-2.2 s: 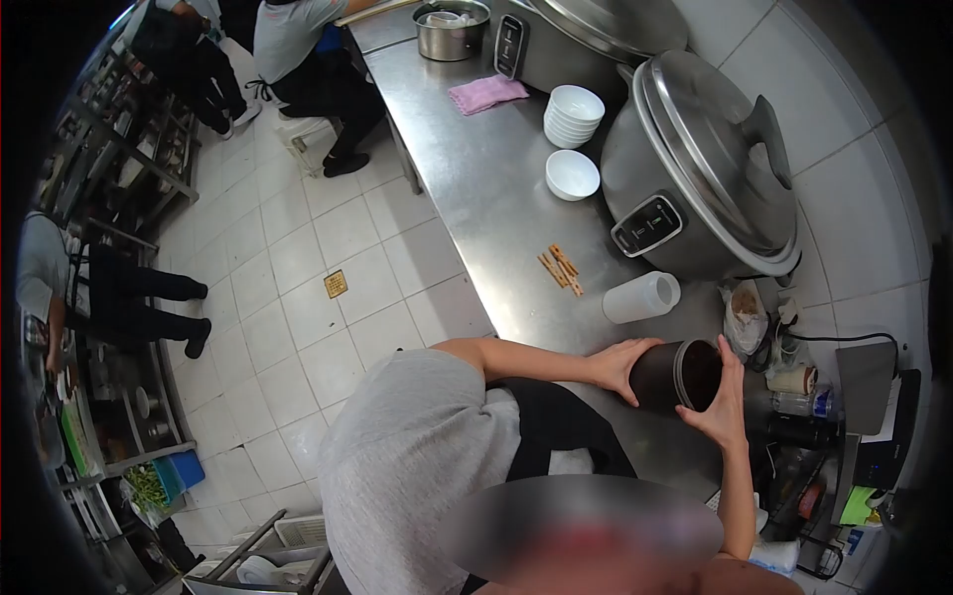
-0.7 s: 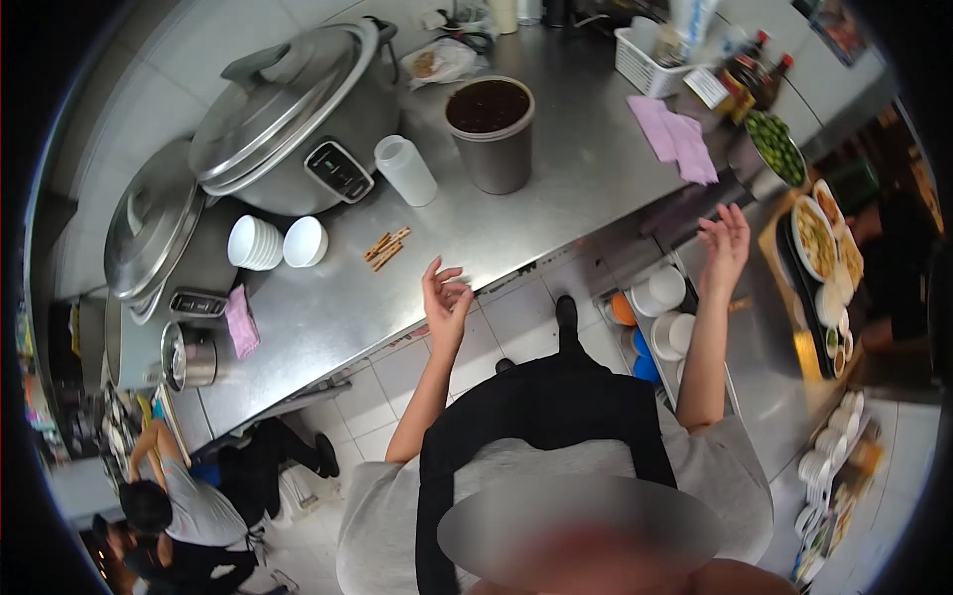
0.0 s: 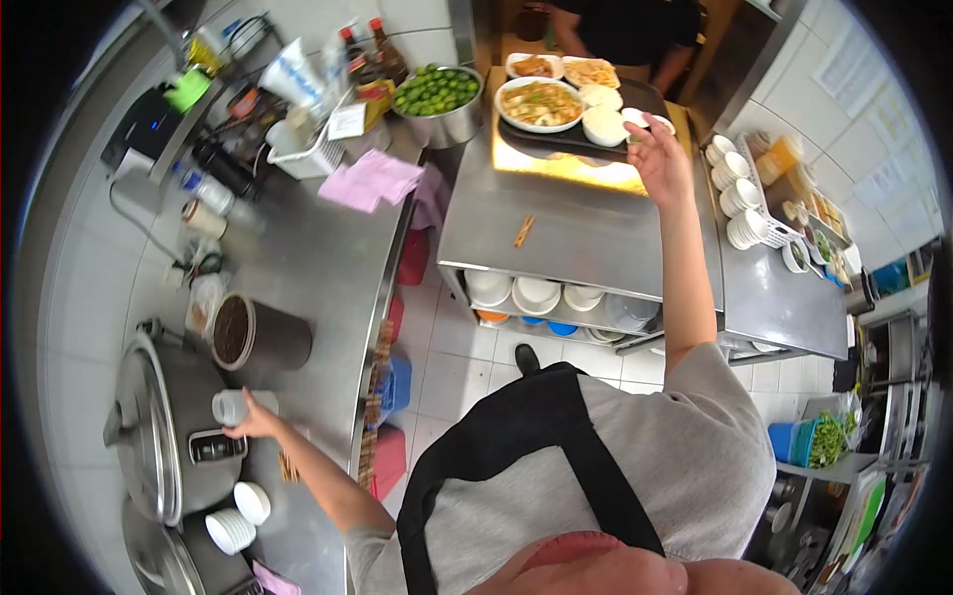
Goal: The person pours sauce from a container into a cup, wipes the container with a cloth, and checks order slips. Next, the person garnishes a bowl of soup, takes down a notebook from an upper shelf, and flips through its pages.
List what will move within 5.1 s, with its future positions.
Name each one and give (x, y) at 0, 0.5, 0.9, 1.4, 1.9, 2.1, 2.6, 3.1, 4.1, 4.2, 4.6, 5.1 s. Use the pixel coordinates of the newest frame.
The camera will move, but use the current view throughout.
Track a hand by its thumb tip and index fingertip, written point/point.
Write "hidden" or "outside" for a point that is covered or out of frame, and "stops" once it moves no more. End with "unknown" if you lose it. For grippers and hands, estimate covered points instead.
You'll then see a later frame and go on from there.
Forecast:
translucent squeeze bottle: (243, 406) (339, 339) (332, 257) (319, 244) stops
left hand: (246, 385)/(223, 426) (353, 333)/(297, 346) (349, 249)/(299, 253) (337, 258)/(290, 271) (378, 295)/(337, 293) (376, 322)/(334, 328) (394, 281)/(352, 278) (431, 229)/(411, 210) (496, 221)/(488, 198) stops
right hand: (651, 131)/(651, 116) (437, 162)/(428, 155) (377, 170)/(375, 163) (378, 189)/(374, 181) (376, 198)/(358, 182) (374, 195)/(359, 179) (422, 116)/(425, 91) (536, 105)/(543, 93) (583, 112)/(582, 102) (581, 108)/(583, 98) (597, 92)/(605, 92) (640, 88)/(633, 103)

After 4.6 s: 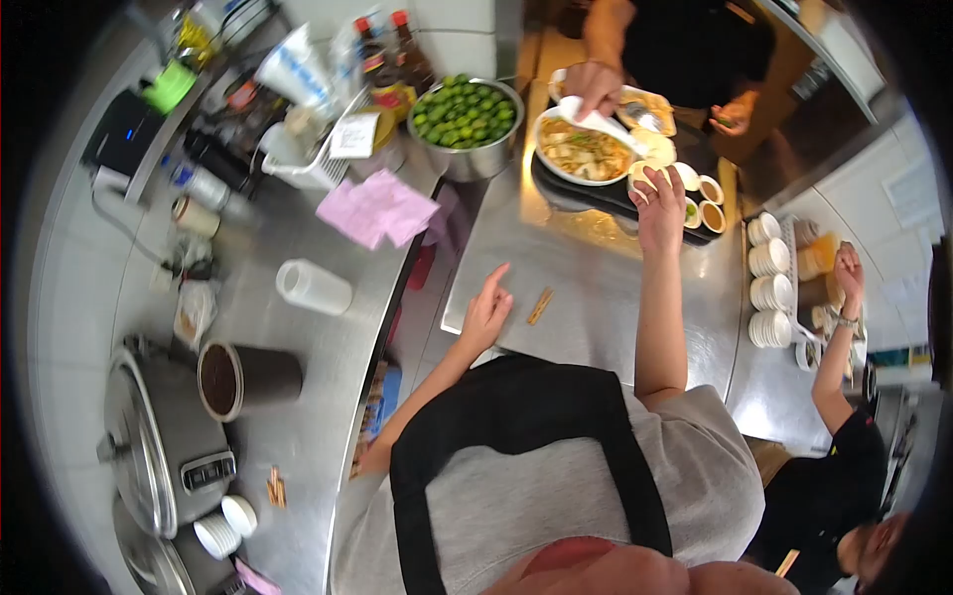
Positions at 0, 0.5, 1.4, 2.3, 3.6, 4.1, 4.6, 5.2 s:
translucent squeeze bottle: (314, 287) (314, 287) (314, 287) (325, 293) (355, 320) (301, 308) (294, 303) (294, 303)
left hand: (510, 297)/(506, 266) (511, 295)/(507, 266) (348, 305)/(292, 320) (340, 288)/(298, 289) (369, 318)/(322, 311) (316, 296)/(278, 310) (401, 405)/(343, 387) (507, 452)/(504, 431)
right hand: (662, 170)/(669, 163) (713, 175)/(699, 191) (628, 163)/(631, 145) (662, 139)/(683, 127) (658, 124)/(675, 114) (550, 286)/(521, 257) (576, 443)/(568, 426) (595, 353)/(599, 344)

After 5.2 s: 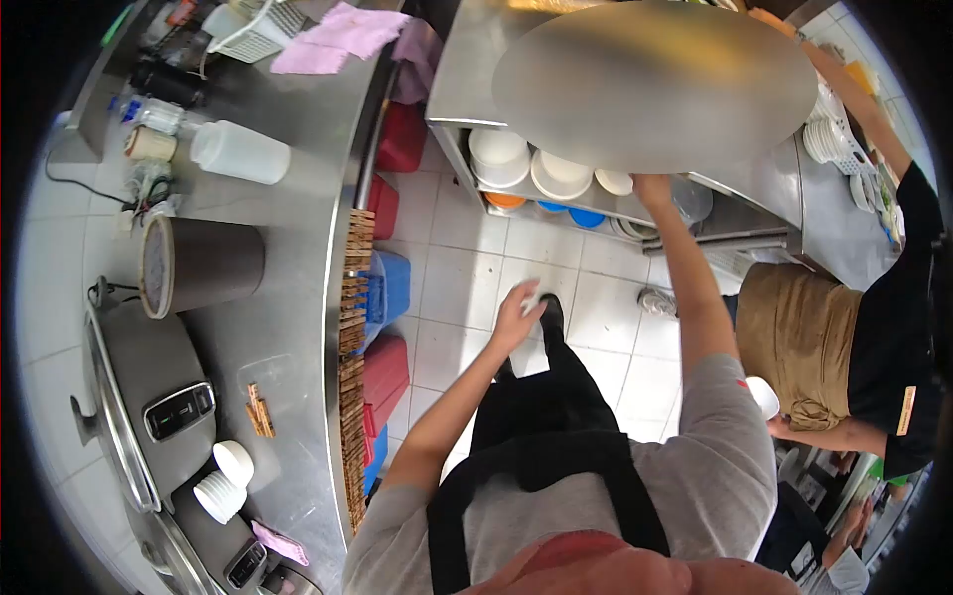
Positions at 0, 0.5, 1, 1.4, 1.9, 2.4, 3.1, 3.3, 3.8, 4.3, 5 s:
large plastic sauce tub: (201, 263) (201, 263) (201, 263) (201, 263) (201, 263) (201, 263) (201, 263) (201, 263) (193, 249) (208, 239) (207, 244)
white paper cup: hidden hidden hidden hidden hidden (603, 244) (223, 342) stops
left hand: (546, 309)/(537, 281) (607, 239)/(594, 222) (569, 192)/(571, 175) (566, 189)/(568, 178) (569, 187)/(572, 170) (601, 274)/(573, 232) (236, 365)/(229, 379) (229, 361)/(212, 370) (190, 292)/(153, 295) (220, 269)/(181, 306) (223, 262)/(188, 306)
right hand: (633, 178)/(635, 168) (637, 179)/(640, 170) (642, 186)/(642, 174) (639, 189)/(642, 177) (651, 178)/(655, 171) (634, 246)/(630, 239) (240, 272)/(207, 212) (192, 291)/(152, 214) (173, 296)/(140, 193) (175, 267)/(146, 191) (169, 277)/(133, 208)

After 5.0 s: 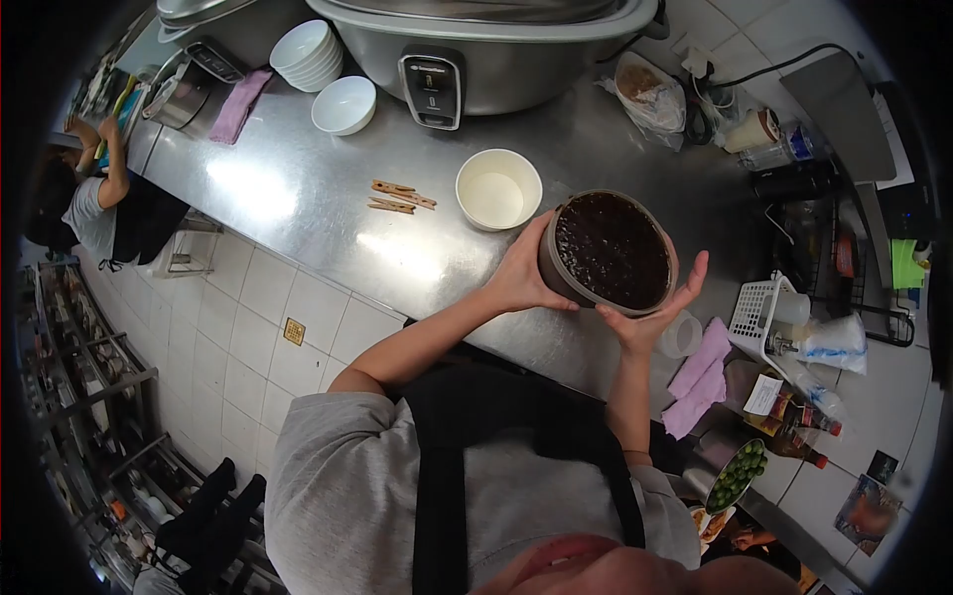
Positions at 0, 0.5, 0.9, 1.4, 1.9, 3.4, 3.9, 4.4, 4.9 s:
large plastic sauce tub: (606, 253) (604, 220) (597, 221) (594, 230) (590, 229) (600, 223) (605, 230) (594, 245) (594, 245)
left hand: (575, 304)/(559, 206) (587, 294)/(558, 196) (583, 293)/(553, 196) (583, 302)/(551, 205) (584, 299)/(549, 206) (588, 289)/(539, 197) (581, 290)/(541, 196) (536, 322)/(525, 242) (583, 458)/(611, 422)
right hand: (599, 303)/(704, 252) (591, 270)/(706, 188) (578, 262)/(691, 174) (573, 267)/(675, 178) (572, 263)/(663, 168) (603, 279)/(688, 172) (604, 295)/(695, 198) (672, 518)/(732, 508) unknown

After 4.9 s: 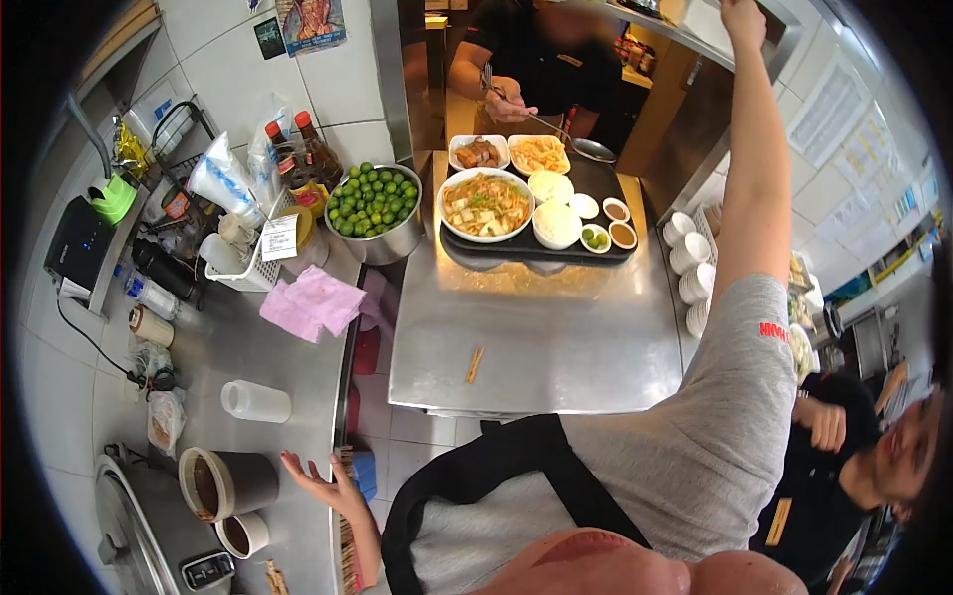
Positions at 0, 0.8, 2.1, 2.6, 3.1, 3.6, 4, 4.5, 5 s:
white paper napkin: hidden (433, 152) (238, 514) (218, 517) (248, 522) (277, 543) (298, 556) (303, 534) (289, 553)
left hand: (329, 458)/(282, 457) (368, 381)/(336, 337) (233, 534)/(226, 516) (207, 532)/(203, 515) (239, 542)/(231, 521) (269, 563)/(256, 537) (280, 570)/(268, 545) (298, 538)/(297, 532) (295, 553)/(286, 554)
right hand: outside (483, 224)/(482, 206) (215, 452)/(206, 441) (206, 456)/(198, 446) (207, 459)/(200, 445) (266, 521)/(255, 531) (305, 543)/(297, 548) (313, 536)/(300, 547) (295, 548)/(282, 553)

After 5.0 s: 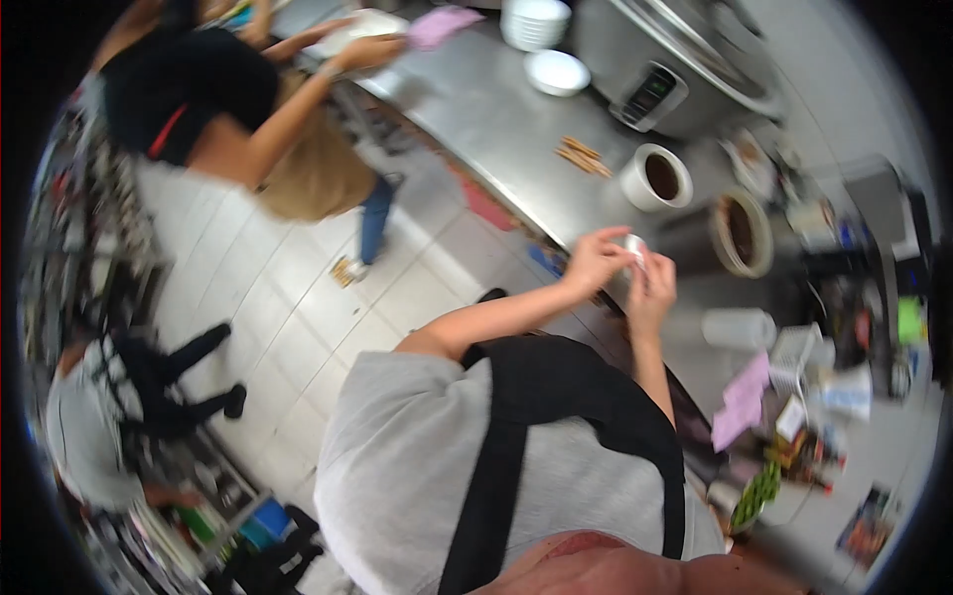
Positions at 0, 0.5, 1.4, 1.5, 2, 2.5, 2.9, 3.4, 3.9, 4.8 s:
large plastic sauce tub: (715, 235) (715, 235) (719, 234) (720, 235) (726, 234) (722, 235) (722, 235) (728, 235) (730, 248) (727, 243)
white paper napkin: (634, 250) (629, 244) (660, 232) (663, 233) (705, 226) (713, 184) (717, 210) (718, 267) (689, 176) (713, 178)
left hand: (632, 258)/(627, 232) (628, 245)/(632, 238) (658, 231)/(661, 219) (663, 231)/(665, 220) (703, 224)/(705, 209) (714, 181)/(719, 174) (715, 205)/(724, 200) (720, 268)/(731, 249) (688, 174)/(687, 156) (721, 183)/(709, 154)
right hand: (638, 266)/(643, 246) (634, 253)/(640, 238) (702, 277)/(735, 257) (704, 279)/(735, 257) (708, 283)/(735, 259) (702, 265)/(755, 258) (704, 258)/(752, 256) (703, 272)/(751, 270) (726, 303)/(741, 289) (713, 272)/(748, 264)

